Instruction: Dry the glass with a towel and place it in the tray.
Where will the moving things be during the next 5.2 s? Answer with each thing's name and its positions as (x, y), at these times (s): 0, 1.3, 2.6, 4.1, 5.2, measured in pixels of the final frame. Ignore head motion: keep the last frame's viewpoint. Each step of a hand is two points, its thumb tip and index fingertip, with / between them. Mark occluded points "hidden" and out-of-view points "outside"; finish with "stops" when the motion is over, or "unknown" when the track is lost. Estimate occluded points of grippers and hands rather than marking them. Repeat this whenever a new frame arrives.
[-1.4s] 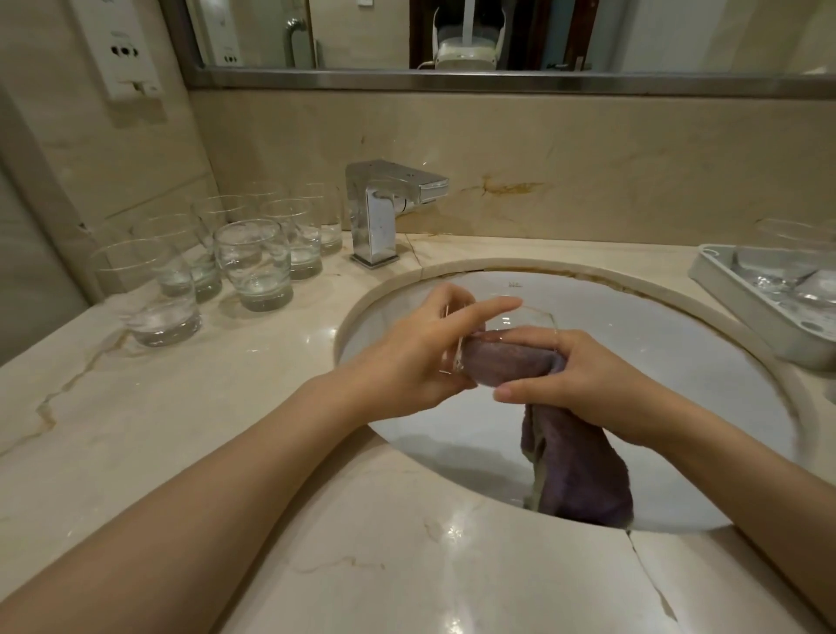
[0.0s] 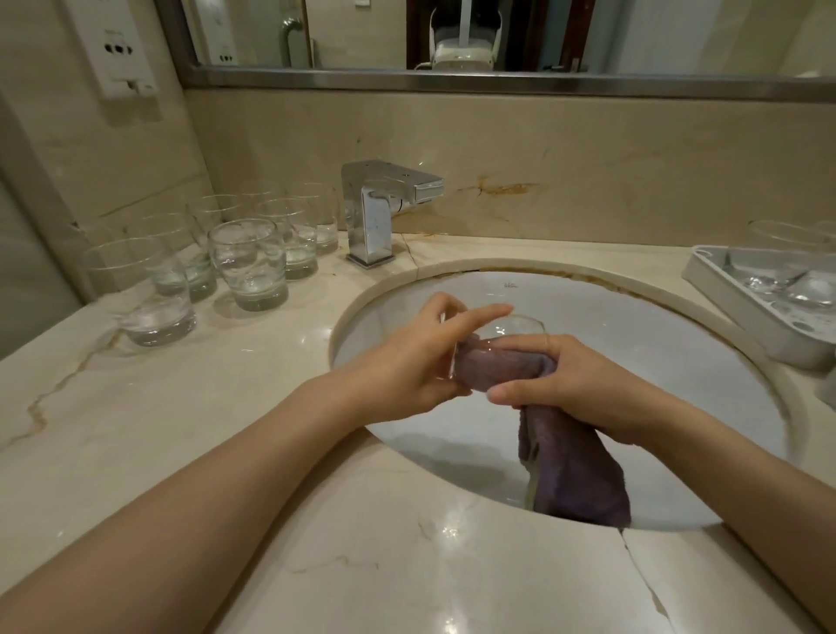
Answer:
clear drinking glass: (499, 353) (499, 353) (486, 341) (489, 340) (499, 345)
purple towel: (562, 444) (577, 438) (521, 363) (529, 375) (557, 439)
right hand: (483, 399)/(464, 360) (482, 409)/(463, 359) (495, 392)/(466, 340) stops

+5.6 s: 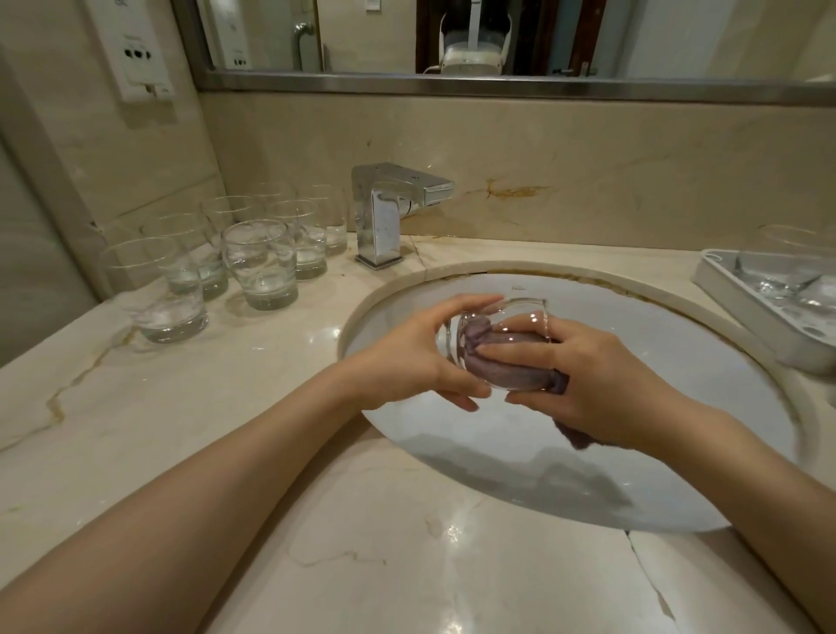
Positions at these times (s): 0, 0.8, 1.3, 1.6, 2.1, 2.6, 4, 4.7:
clear drinking glass: (499, 342) (497, 342) (502, 341) (499, 346) (492, 349) (509, 356) outside outside
purple towel: (542, 382) (538, 379) (572, 435) (558, 392) (565, 429) (590, 444) outside outside
left hand: (485, 392)/(514, 294) (483, 390)/(509, 299) (481, 385)/(511, 286) (495, 388)/(511, 305) (482, 394)/(514, 300) (495, 399)/(519, 302) outside outside
right hand: (506, 397)/(473, 344) (501, 397)/(472, 342) (491, 399)/(468, 342) (504, 401)/(473, 344) (491, 406)/(463, 348) (502, 408)/(482, 362) outside outside

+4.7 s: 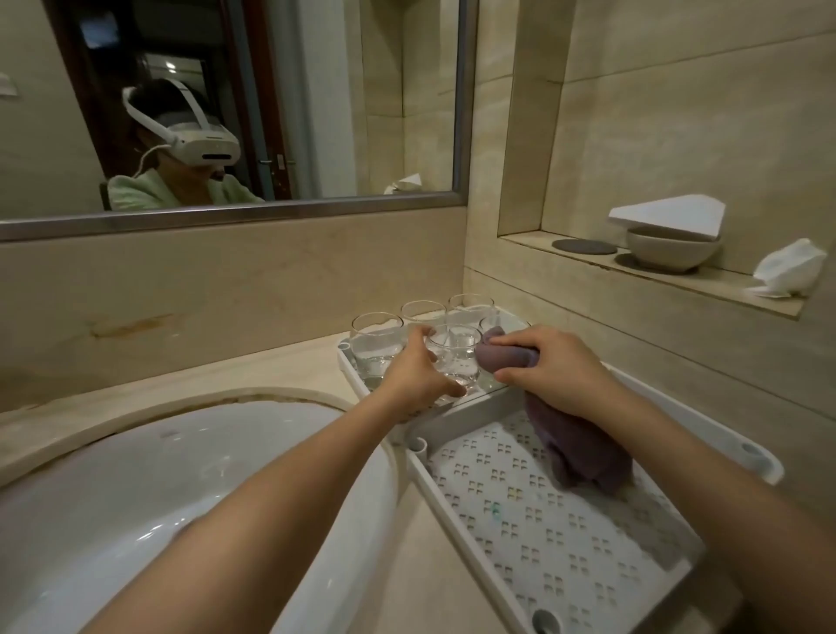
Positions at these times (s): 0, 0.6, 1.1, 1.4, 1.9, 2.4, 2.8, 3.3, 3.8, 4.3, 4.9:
clear drinking glass: (452, 359) (470, 353) (463, 352) stops
clear drinking glass: outside outside outside outside outside outside outside (59, 547) (79, 523) (65, 521) (82, 517)
purple towel: (564, 425) (567, 417) (410, 488) outside outside outside outside (68, 616) (150, 564) (39, 566) (153, 576)
left hand: (466, 391)/(435, 330) (458, 382)/(428, 327) (227, 473)/(231, 414) outside unknown
right hand: (491, 372)/(484, 336) (502, 361)/(499, 322) (295, 418)/(277, 355) outside unknown

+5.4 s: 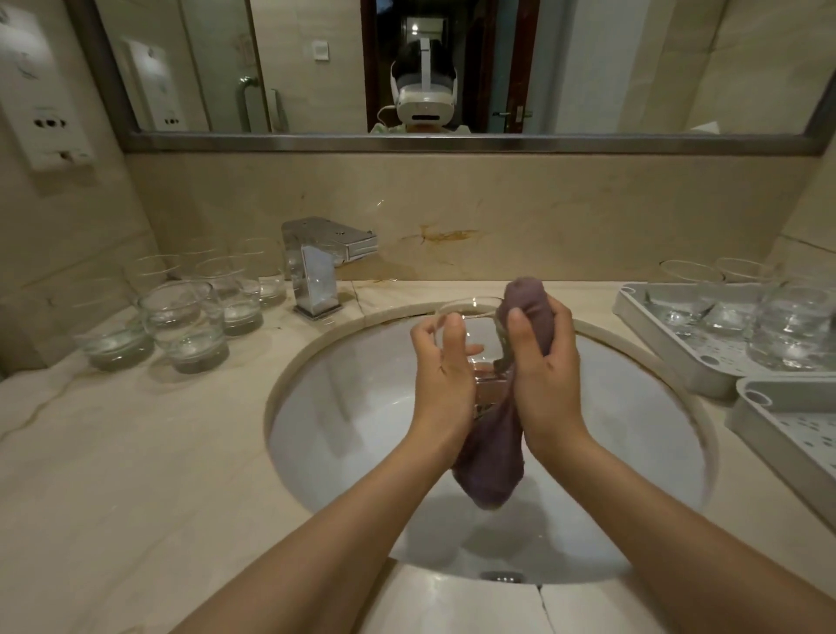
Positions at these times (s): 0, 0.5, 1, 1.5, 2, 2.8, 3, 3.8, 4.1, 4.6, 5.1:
clear drinking glass: (474, 350) (457, 347) (494, 352) (446, 356) (490, 345) (494, 350) (482, 341) (487, 348) (447, 343) (490, 350) (488, 346)
purple towel: (503, 405) (497, 400) (513, 422) (476, 377) (512, 418) (513, 418) (508, 415) (512, 419) (480, 377) (515, 416) (515, 414)
left hand: (456, 307)/(458, 313) (461, 307)/(436, 310) (506, 313)/(472, 308) (438, 311)/(430, 317) (534, 334)/(475, 309) (535, 320)/(477, 303) (509, 326)/(451, 301) (517, 330)/(457, 305) (438, 308)/(438, 317) (524, 333)/(459, 307) (486, 309)/(472, 312)
right hand: (509, 306)/(516, 293) (483, 323)/(499, 281) (530, 312)/(508, 315) (456, 344)/(474, 291) (536, 308)/(516, 308) (529, 313)/(509, 316) (530, 308)/(517, 303) (533, 309)/(518, 307) (459, 340)/(477, 288) (537, 307)/(521, 305) (531, 310)/(518, 306)

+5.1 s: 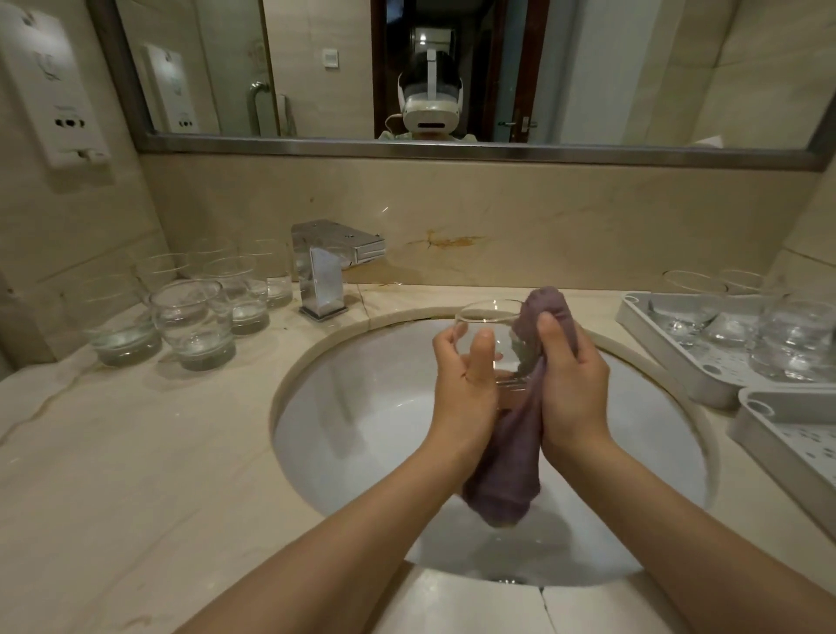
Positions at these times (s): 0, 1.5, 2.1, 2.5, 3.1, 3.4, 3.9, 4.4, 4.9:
clear drinking glass: (494, 350) (453, 347) (498, 351) (456, 350) (489, 335) (466, 345) (483, 341) (493, 362) (466, 345)
purple towel: (519, 418) (491, 399) (521, 420) (493, 371) (514, 418) (501, 395) (516, 416) (519, 418) (499, 407)
left hand: (493, 313)/(478, 316) (458, 312)/(438, 312) (546, 342)/(473, 305) (465, 299)/(458, 322) (514, 321)/(463, 297) (487, 309)/(459, 311) (519, 319)/(459, 305) (518, 337)/(487, 326) (472, 310)/(453, 314)
right hand: (537, 316)/(524, 311) (479, 331)/(495, 283) (540, 321)/(517, 321) (477, 341)/(496, 286) (536, 318)/(521, 318) (502, 320)/(508, 291) (535, 313)/(518, 307) (536, 318)/(522, 310) (505, 318)/(506, 292)

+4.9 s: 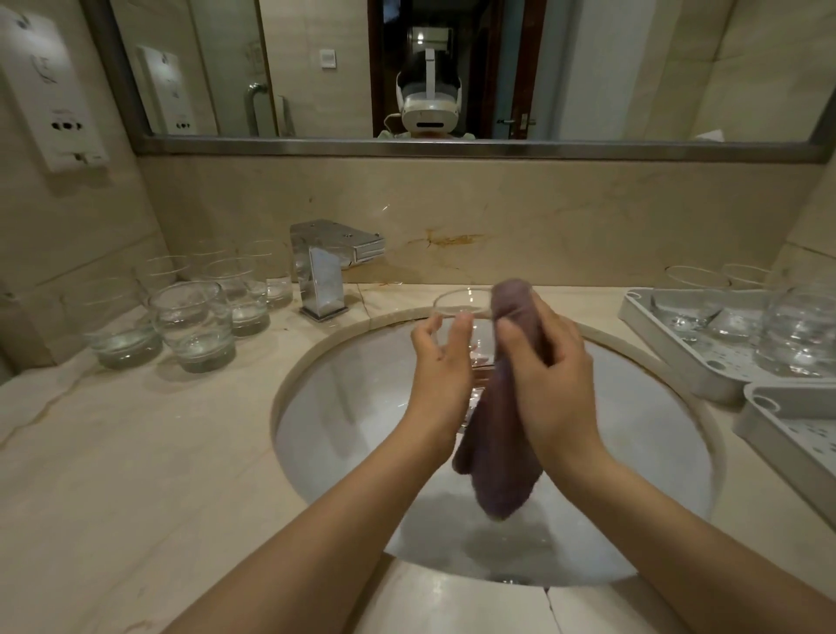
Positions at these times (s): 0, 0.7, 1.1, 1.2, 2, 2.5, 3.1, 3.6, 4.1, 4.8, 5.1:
clear drinking glass: (466, 344) (493, 365) (444, 361) (432, 365) (438, 394) (426, 400) (429, 387) (442, 393) (432, 395) (426, 385) (440, 401)
purple towel: (500, 405) (529, 422) (535, 375) (530, 394) (528, 462) (468, 421) (482, 418) (520, 470) (484, 419) (454, 401) (519, 477)
left hand: (471, 308)/(452, 312) (534, 391)/(485, 321) (457, 402)/(447, 293) (441, 402)/(434, 307) (445, 408)/(443, 352) (411, 438)/(441, 378) (430, 434)/(436, 331) (432, 430)/(460, 347) (432, 434)/(451, 349) (415, 435)/(432, 363) (429, 436)/(440, 359)
right hand: (504, 315)/(505, 289) (534, 311)/(512, 322) (509, 351)/(495, 310) (503, 372)/(472, 339) (446, 445)/(420, 394) (448, 451)/(414, 408) (442, 433)/(422, 383) (445, 433)/(427, 397) (447, 440)/(421, 399) (449, 429)/(419, 386) (440, 440)/(423, 394)

